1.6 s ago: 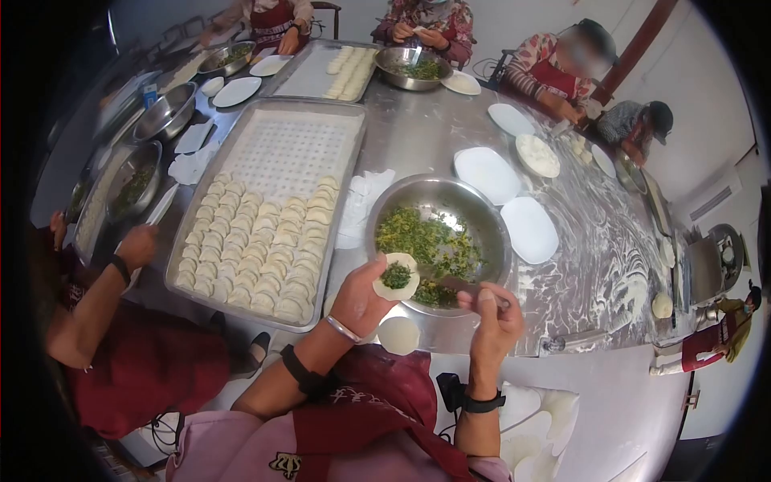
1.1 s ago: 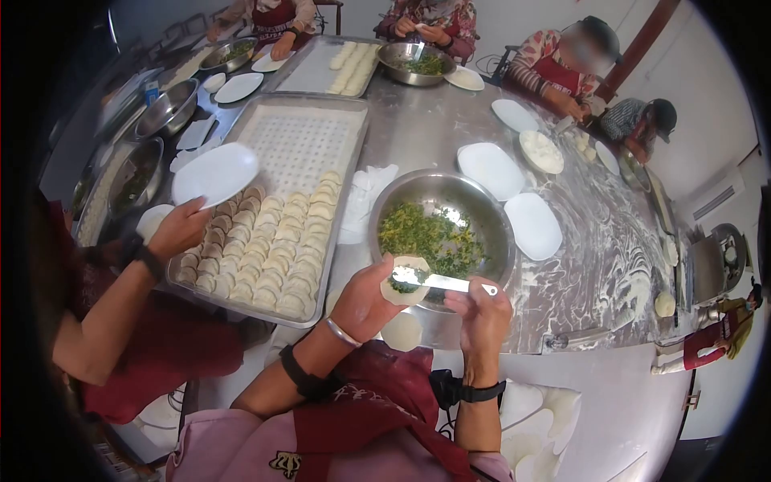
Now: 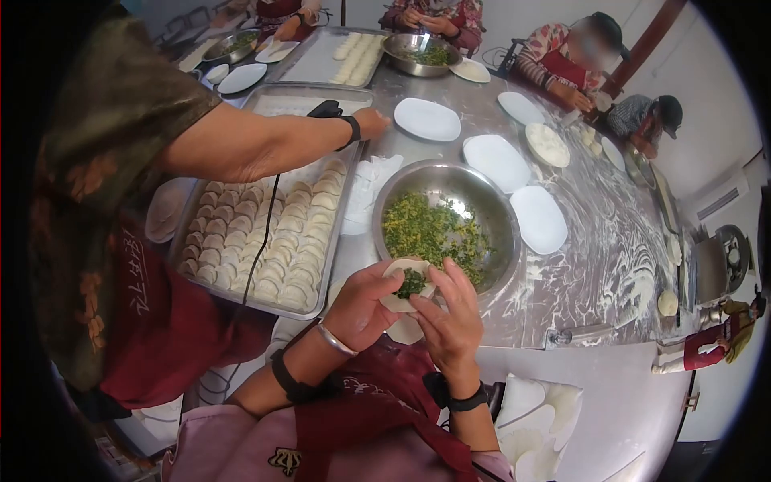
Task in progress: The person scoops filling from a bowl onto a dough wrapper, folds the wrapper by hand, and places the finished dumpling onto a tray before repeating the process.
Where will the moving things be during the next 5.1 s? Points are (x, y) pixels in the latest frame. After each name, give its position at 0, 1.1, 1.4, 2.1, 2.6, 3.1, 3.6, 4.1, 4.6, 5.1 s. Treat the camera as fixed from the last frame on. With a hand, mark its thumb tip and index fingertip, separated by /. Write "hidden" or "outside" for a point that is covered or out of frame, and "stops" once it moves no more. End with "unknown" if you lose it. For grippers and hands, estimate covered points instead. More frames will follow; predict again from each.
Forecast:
dumpling wrapper with green filling: (408, 284) (411, 262) (413, 266) (409, 276) (404, 283) (408, 291) (404, 296) (404, 289) (401, 298) (397, 300)
left hand: (398, 274)/(421, 263) (408, 269)/(413, 245) (409, 275)/(412, 250) (406, 286)/(412, 261) (402, 291)/(409, 267) (405, 297)/(414, 269) (404, 306)/(418, 279) (401, 306)/(409, 272) stops
right hand: (413, 311)/(417, 298) (431, 281)/(444, 258) (423, 281)/(432, 261) (419, 285)/(430, 261) (414, 290)/(419, 279) (411, 297)/(419, 275) (408, 305)/(413, 291) (411, 295)/(417, 280) (409, 299)/(413, 288) (400, 307)/(402, 289)

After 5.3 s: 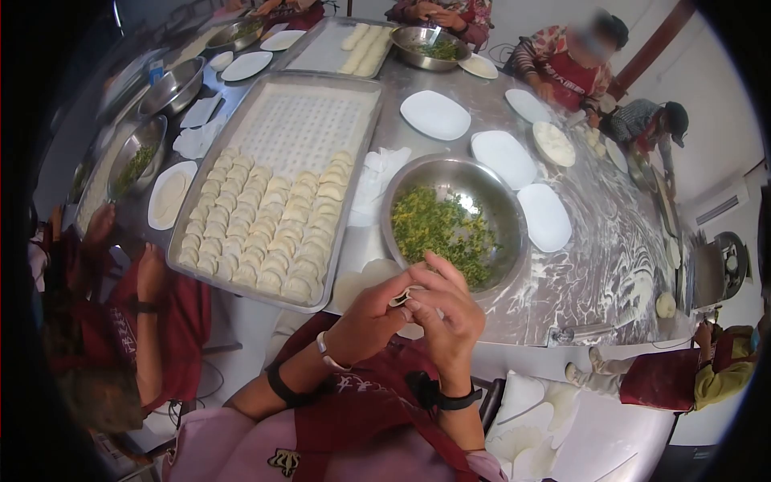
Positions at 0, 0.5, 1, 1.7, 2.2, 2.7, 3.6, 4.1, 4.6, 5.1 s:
dumpling wrapper with green filling: (406, 298) (411, 309) (411, 312) (407, 330) (394, 326) (377, 332) (367, 317) (368, 320) (363, 331) (357, 349)
left hand: (416, 308)/(427, 273) (417, 315)/(423, 264) (414, 316)/(419, 268) (400, 332)/(417, 301) (391, 341)/(403, 308) (383, 347)/(392, 311) (351, 318)/(376, 284) (348, 315)/(381, 291) (342, 313)/(374, 307) (362, 338)/(380, 330)
right hand: (408, 305)/(412, 294) (403, 312)/(405, 295) (404, 306)/(408, 295) (391, 327)/(395, 311) (381, 329)/(383, 309) (373, 340)/(378, 303) (378, 315)/(383, 301) (371, 317)/(376, 299) (364, 334)/(360, 316) (355, 354)/(351, 341)

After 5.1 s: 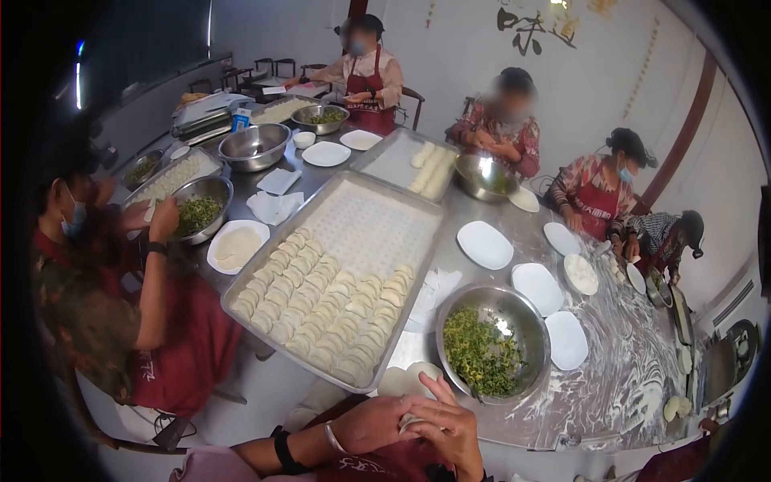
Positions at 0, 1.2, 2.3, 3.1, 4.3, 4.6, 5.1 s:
dumpling wrapper with green filling: (410, 423) (423, 415) hidden (425, 397) (359, 264) stops
left hand: (416, 414)/(429, 412) (415, 391)/(432, 403) (413, 386)/(434, 390) (417, 389)/(429, 381) (354, 262)/(365, 259) stops
right hand: (408, 426)/(408, 415) (421, 403)/(422, 397) (410, 409)/(416, 386) (422, 404)/(433, 385) (492, 409)/(493, 409) stops

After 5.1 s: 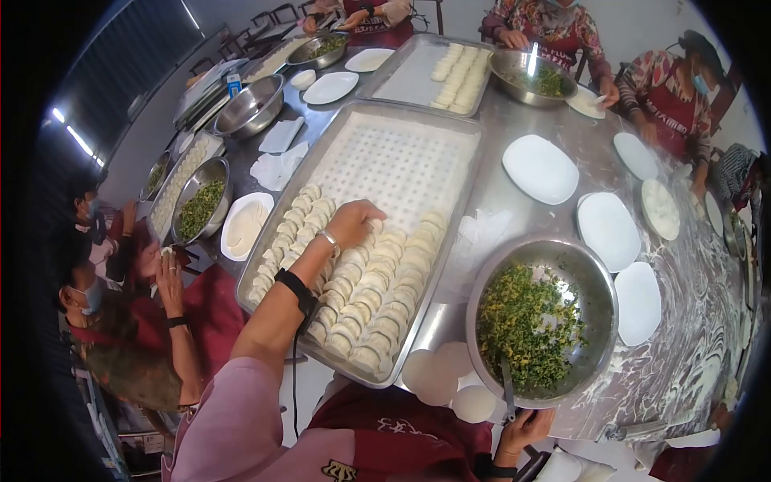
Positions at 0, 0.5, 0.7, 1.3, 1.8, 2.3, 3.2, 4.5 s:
dumpling wrapper with green filling: (373, 225) (374, 229) (372, 230) (367, 234) (361, 237) stops
flat metal filling spatula: (508, 389) (508, 389) (508, 389) (508, 389) (508, 389) (508, 389) (581, 353) (551, 329)
round dough wrapper: (473, 404) (473, 404) (473, 404) (469, 402) (462, 400) (430, 418) (456, 387) (469, 351)
left hand: (365, 225)/(382, 217) (361, 230)/(381, 217) (363, 231)/(380, 220) (366, 327)/(378, 305) (427, 419)/(440, 418) (425, 414)/(447, 419) (446, 387)/(469, 380) (465, 348)/(484, 342)
right hand: (533, 403)/(537, 399) (533, 403)/(536, 400) (533, 403)/(538, 399) (462, 423)/(485, 394) (468, 416)/(474, 402) (490, 448)/(509, 440) (599, 366)/(594, 366) (571, 347)/(565, 338)

